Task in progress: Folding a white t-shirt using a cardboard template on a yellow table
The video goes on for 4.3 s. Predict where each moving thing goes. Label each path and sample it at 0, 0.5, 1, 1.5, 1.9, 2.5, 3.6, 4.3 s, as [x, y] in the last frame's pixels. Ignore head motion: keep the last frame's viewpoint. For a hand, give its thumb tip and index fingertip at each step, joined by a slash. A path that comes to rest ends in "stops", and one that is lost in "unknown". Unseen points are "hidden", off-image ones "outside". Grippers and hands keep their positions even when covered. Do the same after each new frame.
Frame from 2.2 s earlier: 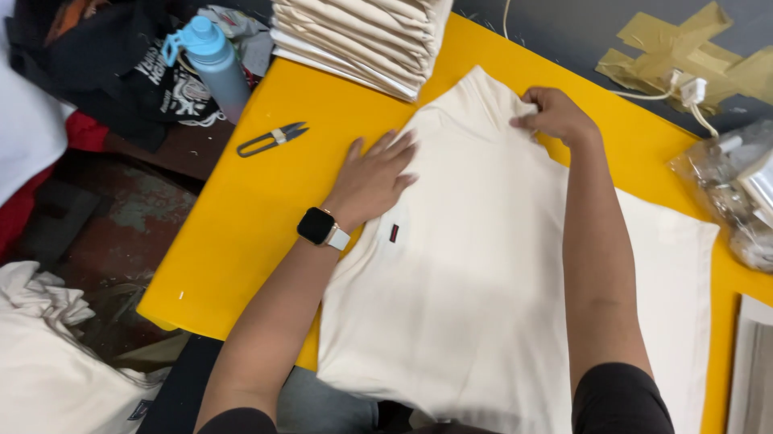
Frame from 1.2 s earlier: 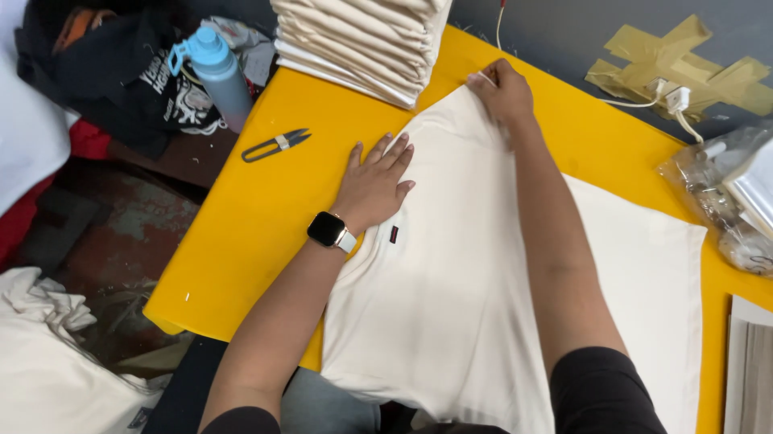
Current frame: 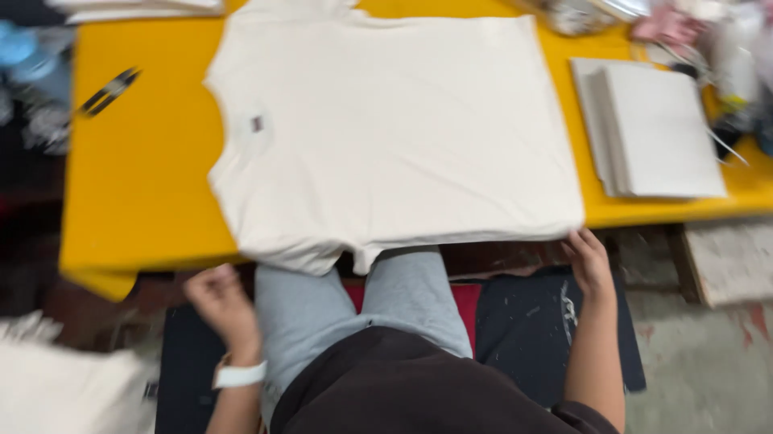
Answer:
white t-shirt: [393, 133] [398, 143] [395, 145] [368, 130] [354, 143] [392, 144] [392, 123] [392, 123]
grey cardboard template sheet: [662, 130] [662, 130] [662, 130] [662, 130] [662, 130] [662, 130] [662, 130] [659, 108]
left hand: [219, 267]/[216, 273] [249, 262]/[237, 267] [288, 266]/[272, 267] [292, 280]/[297, 287] [255, 273]/[253, 278] [230, 266]/[223, 270] [241, 174]/[210, 137] [277, 113]/[264, 77]
right hand: [572, 230]/[568, 222] [569, 243]/[578, 245] [233, 191]/[209, 198] [212, 207]/[207, 206] [301, 283]/[299, 277] [375, 271]/[373, 275] [592, 178]/[619, 171] [642, 147]/[652, 147]

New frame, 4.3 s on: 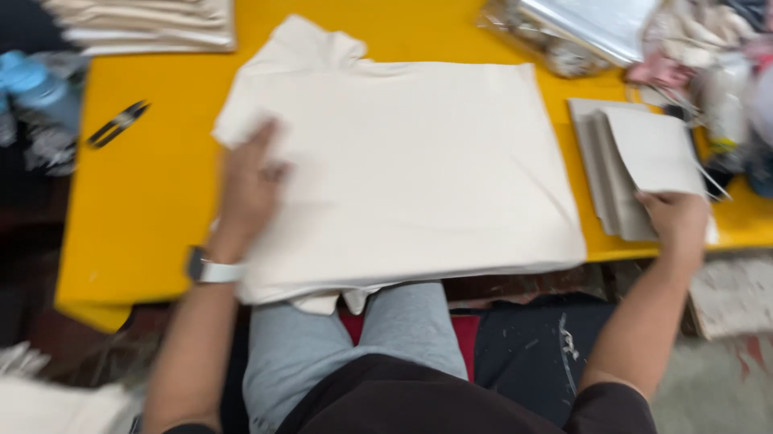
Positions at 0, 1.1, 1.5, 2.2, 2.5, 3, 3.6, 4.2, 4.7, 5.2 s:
white t-shirt: [399, 175] [399, 175] [399, 175] [399, 175] [399, 175] [399, 175] [406, 164] [397, 169] [408, 133] [422, 143]
grey cardboard template sheet: [655, 154] [457, 184] [366, 197] [305, 181] [293, 181] [296, 180] [308, 138] stops
left hand: [282, 163]/[270, 128] [270, 127]/[252, 100] [300, 214]/[295, 205] [224, 232]/[207, 218] [190, 207]/[201, 216] [214, 213]/[206, 212] [296, 309]/[283, 285] [311, 336]/[315, 307] [276, 136]/[277, 145] [279, 140]/[269, 144]

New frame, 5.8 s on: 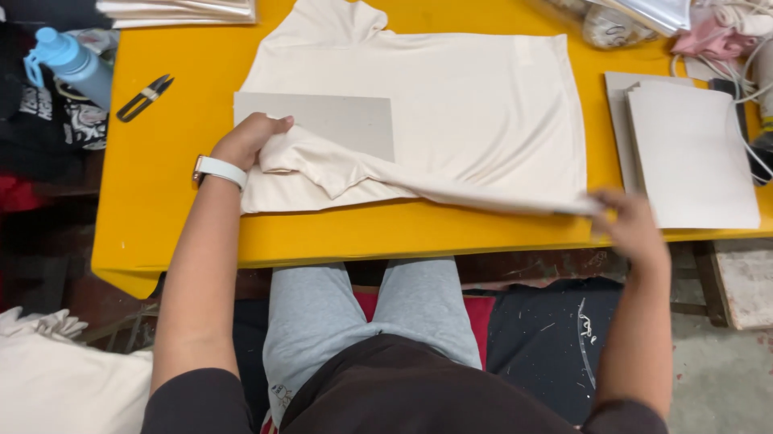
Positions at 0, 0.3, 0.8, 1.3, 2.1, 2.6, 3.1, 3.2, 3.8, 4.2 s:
left hand: [294, 119]/[287, 126] [297, 119]/[284, 127] [301, 117]/[286, 123] [292, 104]/[307, 112] [233, 207]/[190, 190] [329, 144]/[328, 111] [332, 149]/[327, 119] [332, 149]/[327, 118] [337, 143]/[332, 113] [332, 143]/[328, 110]
right hand: [589, 212]/[576, 196] [575, 153]/[577, 151] [505, 131]/[512, 103] [355, 108]/[359, 89] [316, 145]/[301, 119] [335, 144]/[320, 122] [411, 238]/[400, 207] [393, 247]/[387, 206] [621, 185]/[612, 173] [441, 62]/[418, 45]

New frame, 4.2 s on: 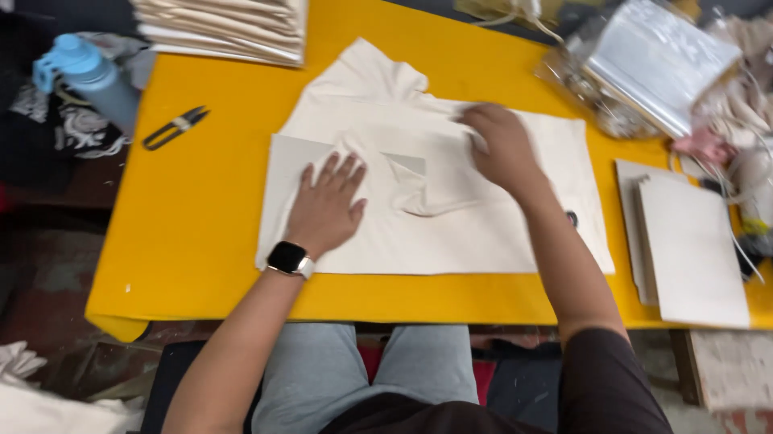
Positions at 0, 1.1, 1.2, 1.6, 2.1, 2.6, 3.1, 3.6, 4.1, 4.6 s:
white t-shirt: [441, 187] [454, 221] [457, 217] [451, 216] [453, 220] [438, 216] [433, 216] [428, 213] stops
left hand: [364, 202]/[363, 168] [283, 141]/[282, 140] [267, 128]/[265, 133] [251, 115]/[252, 115] [367, 189]/[355, 152] [374, 207]/[353, 163] [379, 206]/[354, 162] [378, 205]/[354, 163] stops
right hand: [479, 139]/[461, 121] [328, 298]/[344, 291] [330, 298]/[344, 291] [331, 299]/[345, 291] [334, 309]/[347, 290] [594, 175]/[591, 184] [568, 231]/[563, 201] [611, 222]/[601, 214] [601, 177]/[602, 175] [592, 189]/[609, 184]

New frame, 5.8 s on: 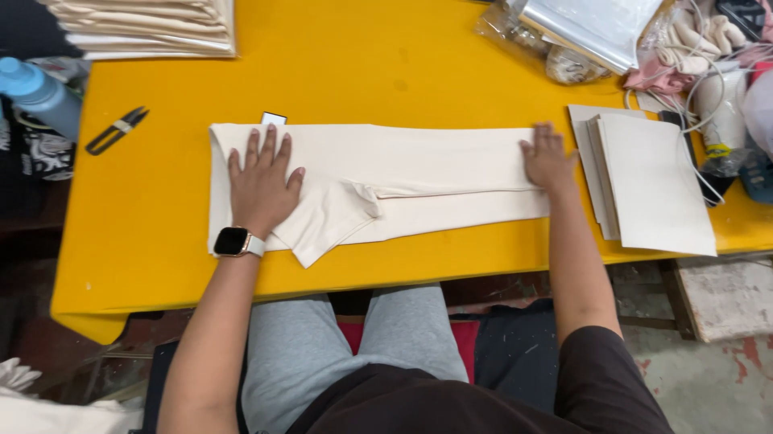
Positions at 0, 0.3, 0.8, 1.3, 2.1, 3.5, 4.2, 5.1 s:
white t-shirt: [380, 183] [395, 178] [382, 186] [384, 183] [328, 189] [354, 204] [352, 202] [348, 187]
left hand: [301, 169]/[290, 139] [286, 176]/[283, 147] [269, 150]/[254, 121] [282, 171]/[272, 139] [302, 196]/[293, 167] [275, 154]/[274, 162] [261, 176]/[247, 174] [268, 152]/[260, 144]
right hand: [520, 143]/[532, 123] [379, 223]/[366, 221] [331, 150]/[316, 138] [450, 129]/[458, 107] [318, 88]/[314, 67] [368, 135]/[369, 127] [399, 124]/[400, 123] [383, 119]/[375, 112]

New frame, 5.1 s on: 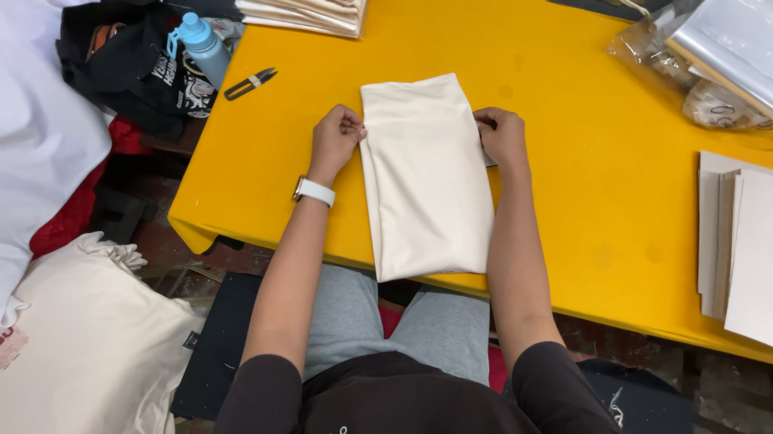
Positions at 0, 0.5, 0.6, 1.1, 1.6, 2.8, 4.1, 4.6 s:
white t-shirt: [425, 181] [430, 189] [429, 189] [410, 190] [423, 186] stops
left hand: [363, 131]/[357, 122] [388, 180]/[374, 181] [386, 180]/[375, 178] [371, 147]/[369, 132] [374, 132]/[375, 111] [365, 109]/[357, 100] [366, 141]/[356, 129] [352, 130]/[348, 103]
right hand: [479, 124]/[472, 115] [483, 177]/[490, 176] [481, 170]/[489, 170] [466, 140]/[458, 131] [468, 126]/[471, 111] [470, 103]/[476, 94] [466, 115]/[476, 104] [486, 107]/[490, 94]

